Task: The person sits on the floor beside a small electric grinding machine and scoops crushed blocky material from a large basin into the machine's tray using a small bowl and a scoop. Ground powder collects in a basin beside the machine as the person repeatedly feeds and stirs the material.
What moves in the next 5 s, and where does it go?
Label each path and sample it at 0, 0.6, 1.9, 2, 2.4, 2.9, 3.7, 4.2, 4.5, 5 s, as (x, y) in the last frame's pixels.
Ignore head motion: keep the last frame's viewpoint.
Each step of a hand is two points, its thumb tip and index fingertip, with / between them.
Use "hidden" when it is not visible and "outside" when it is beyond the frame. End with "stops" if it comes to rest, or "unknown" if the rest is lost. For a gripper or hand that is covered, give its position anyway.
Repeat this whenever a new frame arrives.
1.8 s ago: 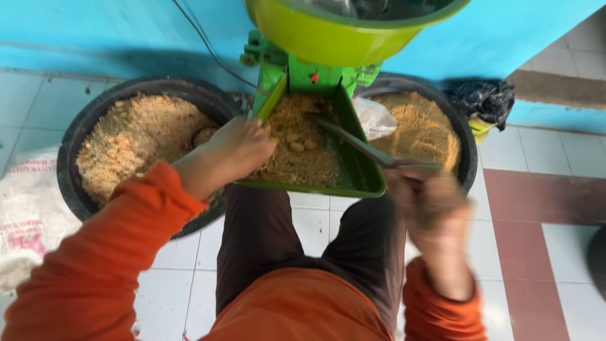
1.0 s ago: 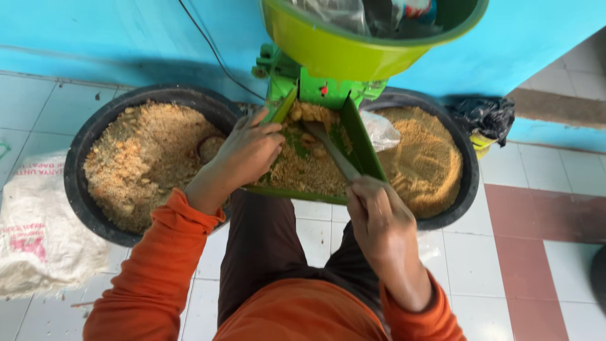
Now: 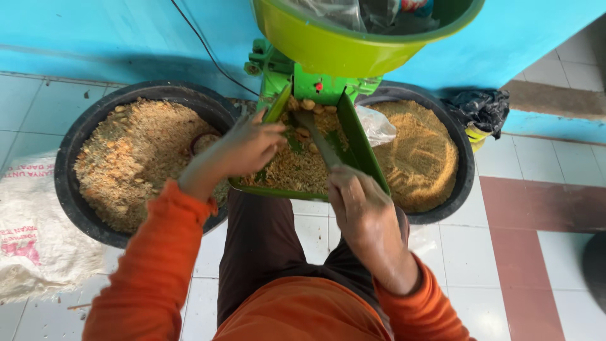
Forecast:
flat wooden spatula: (326, 152) (337, 147) (346, 142) (352, 143) (431, 167) (464, 183) (379, 164) (354, 146) (357, 153) (323, 138)
left hand: (274, 149)/(282, 143) (256, 176)/(258, 166) (274, 157)/(272, 154) (269, 171)/(266, 165) (322, 180)/(325, 179) (347, 178)/(355, 174) (276, 185)/(275, 177) (279, 165)/(285, 164) (279, 157)/(289, 151) (280, 158)/(286, 151)
right hand: (332, 186)/(338, 182) (354, 179)/(356, 174) (355, 167)/(360, 162) (369, 169)/(375, 164) (490, 206)/(509, 208) (538, 228)/(561, 238) (408, 205)/(419, 197) (364, 172)/(374, 171) (376, 178)/(390, 179) (331, 166)/(336, 166)

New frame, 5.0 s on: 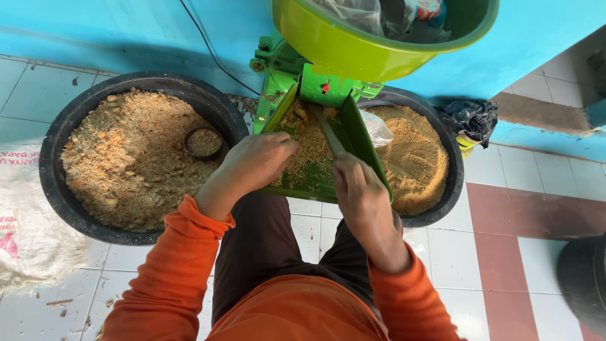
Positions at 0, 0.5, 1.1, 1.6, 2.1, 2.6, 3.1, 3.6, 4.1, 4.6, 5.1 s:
flat wooden spatula: (332, 140) (388, 183) (276, 64) (268, 52) (271, 55) (290, 78) (316, 80) (310, 77) (309, 89) (310, 94) (362, 158)
left hand: (285, 158)/(291, 151) (310, 164)/(315, 138) (287, 109)/(291, 107) (278, 94)/(286, 92) (286, 102)/(291, 102) (292, 126)/(293, 124) (297, 126)/(293, 124) (298, 125)/(293, 123) (299, 127)/(298, 121) (304, 130)/(300, 124) (317, 148)/(314, 123)
right hand: (339, 169)/(344, 169) (429, 200)/(447, 182) (334, 172)/(309, 186) (291, 168)/(273, 159) (303, 157)/(300, 124) (302, 147)/(311, 140) (311, 137)/(311, 121) (305, 128)/(306, 124) (323, 141)/(318, 130) (326, 135)/(320, 111) (399, 176)/(425, 174)

